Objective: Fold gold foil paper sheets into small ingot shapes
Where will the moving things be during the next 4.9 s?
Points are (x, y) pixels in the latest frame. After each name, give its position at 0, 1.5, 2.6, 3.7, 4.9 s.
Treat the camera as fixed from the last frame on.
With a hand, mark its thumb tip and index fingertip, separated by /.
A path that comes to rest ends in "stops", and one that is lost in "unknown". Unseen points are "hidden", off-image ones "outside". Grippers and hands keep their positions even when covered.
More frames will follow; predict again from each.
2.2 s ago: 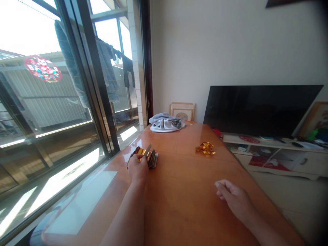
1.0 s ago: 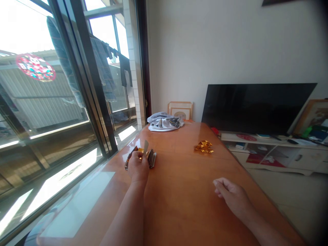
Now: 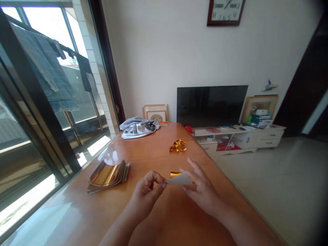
gold foil paper sheet with white back: (178, 179) (178, 190) (177, 188) (179, 184) (171, 188)
left hand: (165, 184)/(161, 186) (175, 214)/(176, 202) (170, 200)/(171, 203) (168, 202)/(172, 200) (165, 199)/(166, 203)
right hand: (187, 186)/(182, 171) (186, 190)/(183, 186) (188, 198)/(193, 203) (186, 193)/(190, 196) (185, 193)/(190, 199)

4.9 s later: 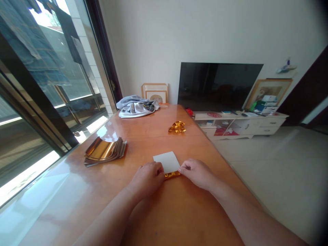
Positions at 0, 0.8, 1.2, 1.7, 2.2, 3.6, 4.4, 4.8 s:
left hand: (161, 174)/(161, 177) (159, 177)/(159, 181) (159, 178)/(159, 182) (159, 173)/(159, 175) (162, 163)/(165, 163) (191, 216)/(180, 184) (194, 224)/(179, 184) (192, 209)/(179, 181)

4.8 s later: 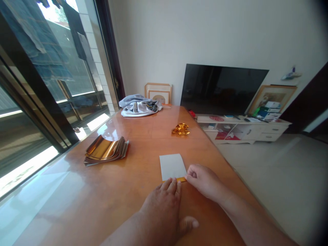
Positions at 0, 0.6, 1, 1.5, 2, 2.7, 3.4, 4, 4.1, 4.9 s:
gold foil paper sheet with white back: (173, 168) (173, 167) (173, 167) (174, 167) (173, 166) (174, 168) (173, 169) (174, 168) (174, 168) (180, 161)
left hand: (199, 220)/(184, 186) (195, 209)/(184, 192) (195, 210)/(185, 189) (193, 209)/(186, 190) (193, 209)/(185, 192) (186, 214)/(179, 196) (173, 206)/(167, 196) (164, 183)/(165, 182) (164, 184)/(165, 183) (175, 178)/(173, 176)
right hand: (189, 176)/(192, 179) (192, 174)/(192, 174) (196, 186)/(185, 177) (193, 200)/(184, 180) (198, 189)/(188, 178) (198, 193)/(186, 178) (199, 194)/(187, 181) (194, 178)/(189, 179) (194, 177)/(190, 178) (186, 167)/(185, 167)

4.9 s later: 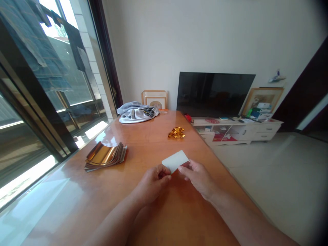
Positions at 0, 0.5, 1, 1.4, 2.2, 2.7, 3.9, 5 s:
gold foil paper sheet with white back: (175, 162) (174, 161) (174, 166) (175, 170) stops
left hand: (171, 178)/(169, 177) (174, 175)/(177, 163) (170, 179)/(172, 181) (167, 183)/(170, 186) (167, 182)/(169, 184) (167, 178)/(167, 181) (164, 179)/(167, 180) (175, 187)/(174, 190)
right hand: (180, 167)/(179, 167) (187, 172)/(182, 173) (184, 181)/(181, 180) (187, 183)/(184, 185) (186, 180)/(189, 188) (186, 179)/(189, 183) (186, 181)/(189, 183) (188, 182)/(189, 184)

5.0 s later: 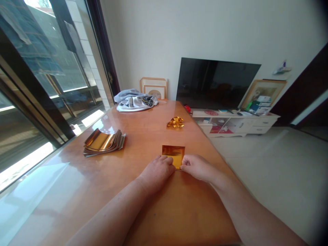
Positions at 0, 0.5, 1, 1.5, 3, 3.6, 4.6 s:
left hand: (172, 172)/(171, 175) (173, 175)/(174, 174) (171, 176)/(173, 175) (170, 177)/(176, 173) (168, 177)/(166, 176) (162, 173)/(157, 177) (160, 170)/(158, 175)
right hand: (184, 168)/(186, 169) (185, 169)/(187, 170) (186, 165)/(189, 167) (187, 180)/(180, 169) (191, 180)/(185, 169) (191, 180)/(184, 169) (192, 168)/(191, 173)

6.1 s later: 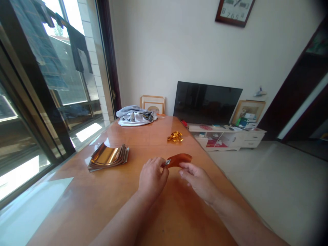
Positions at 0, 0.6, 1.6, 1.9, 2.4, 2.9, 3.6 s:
gold foil paper sheet with white back: (178, 161) (181, 170) (179, 174) stops
left hand: (165, 168)/(166, 169) (175, 179)/(175, 180) (174, 184)/(176, 188) (171, 181)/(174, 184) (167, 179)/(167, 179) stops
right hand: (181, 172)/(179, 168) (181, 171)/(178, 165) (188, 187)/(187, 191) (188, 183)/(190, 189) stops

